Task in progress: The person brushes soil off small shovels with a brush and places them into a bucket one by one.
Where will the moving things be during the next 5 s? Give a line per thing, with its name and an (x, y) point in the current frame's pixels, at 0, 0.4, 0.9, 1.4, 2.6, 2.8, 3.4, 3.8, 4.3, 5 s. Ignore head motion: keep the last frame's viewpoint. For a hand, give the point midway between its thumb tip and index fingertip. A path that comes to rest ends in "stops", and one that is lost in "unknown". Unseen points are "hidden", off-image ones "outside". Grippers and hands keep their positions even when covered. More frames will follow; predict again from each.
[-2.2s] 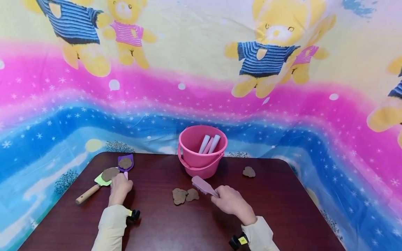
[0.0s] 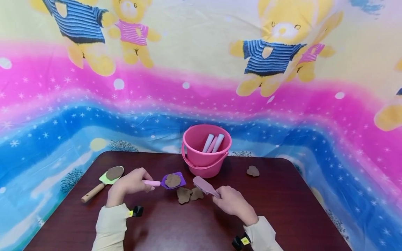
purple shovel with pink handle: (164, 183) (177, 185) (189, 183) (190, 181) (188, 184) (187, 185) (182, 187) (176, 187) (177, 185) (188, 186)
pink brush: (207, 187) (207, 182) (205, 179) (201, 181) (204, 183) (205, 183) (204, 185) (208, 185) (208, 181) (203, 183)
round lump of brown soil: (173, 181) (187, 183) (196, 184) (205, 177) (197, 185) (196, 185) (194, 188) (196, 186) (201, 185) hidden
left hand: (155, 191) (168, 192) (181, 190) (184, 188) (180, 190) (178, 190) (173, 191) (167, 189) (168, 189) (179, 191)
right hand: (216, 202) (215, 197) (213, 196) (207, 198) (211, 198) (212, 199) (212, 201) (215, 200) (214, 196) (209, 199)

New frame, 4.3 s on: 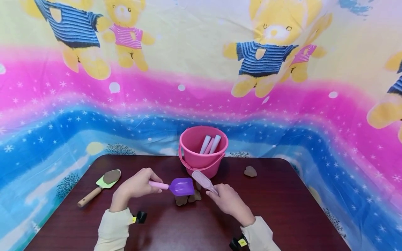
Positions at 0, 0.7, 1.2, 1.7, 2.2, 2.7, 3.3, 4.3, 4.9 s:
purple shovel with pink handle: (174, 187) (184, 187) (187, 185) (187, 184) (185, 182) (182, 182) (179, 181) (186, 184) (187, 184)
left hand: (164, 191) (176, 192) (180, 188) (179, 187) (175, 186) (172, 185) (169, 184) (178, 187) (179, 187)
right hand: (211, 197) (206, 200) (204, 202) (205, 201) (209, 198) (212, 197) (215, 195) (206, 198) (205, 201)

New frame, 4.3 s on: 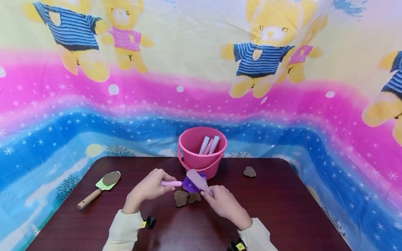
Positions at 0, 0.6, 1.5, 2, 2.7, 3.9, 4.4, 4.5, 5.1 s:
purple shovel with pink handle: (185, 184) (186, 184) (180, 182) (175, 180) (170, 179) (183, 184) (185, 181) stops
left hand: (178, 188) (178, 188) (170, 184) (166, 183) (160, 187) (173, 194) (176, 192) stops

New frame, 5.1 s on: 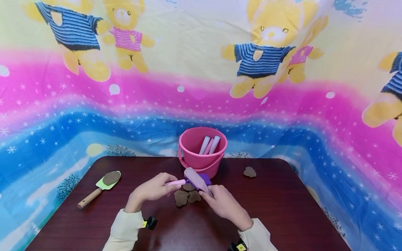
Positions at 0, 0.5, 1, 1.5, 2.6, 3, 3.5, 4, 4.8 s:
purple shovel with pink handle: (187, 181) (184, 180) (179, 176) (174, 175) (179, 176) (186, 179) (187, 180) (185, 178) (179, 176)
pink brush: (197, 181) (200, 180) (202, 178) (203, 178) (202, 177) (199, 179) (200, 180) (202, 179) (205, 177)
left hand: (180, 191) (176, 190) (168, 187) (162, 186) (167, 186) (177, 188) (178, 189) (174, 188) (169, 186)
right hand: (205, 198) (205, 197) (206, 196) (207, 195) (207, 195) (206, 197) (206, 198) (209, 197) (213, 195)

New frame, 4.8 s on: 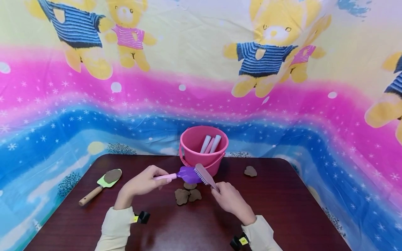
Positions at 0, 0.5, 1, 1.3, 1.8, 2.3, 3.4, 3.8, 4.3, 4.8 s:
purple shovel with pink handle: (180, 174) (178, 173) (184, 176) (188, 180) (185, 178) (178, 177) (172, 156) (181, 141) (189, 144) (192, 145)
left hand: (169, 185) (165, 183) (173, 186) (179, 188) (176, 187) (168, 186) (165, 165) (177, 148) (186, 144) (190, 141)

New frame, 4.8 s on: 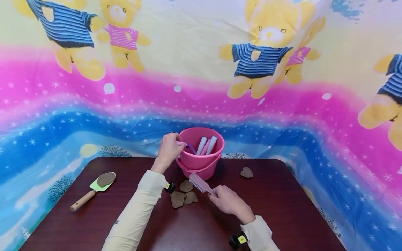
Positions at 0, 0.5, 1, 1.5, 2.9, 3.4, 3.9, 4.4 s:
green shovel with wooden handle: (95, 190) (95, 190) (95, 190) (95, 190) (97, 187) (95, 188) (96, 189) (101, 183)
left hand: (186, 143) (186, 138) (187, 144) (193, 147) (98, 192) (94, 196) (96, 198) (99, 193)

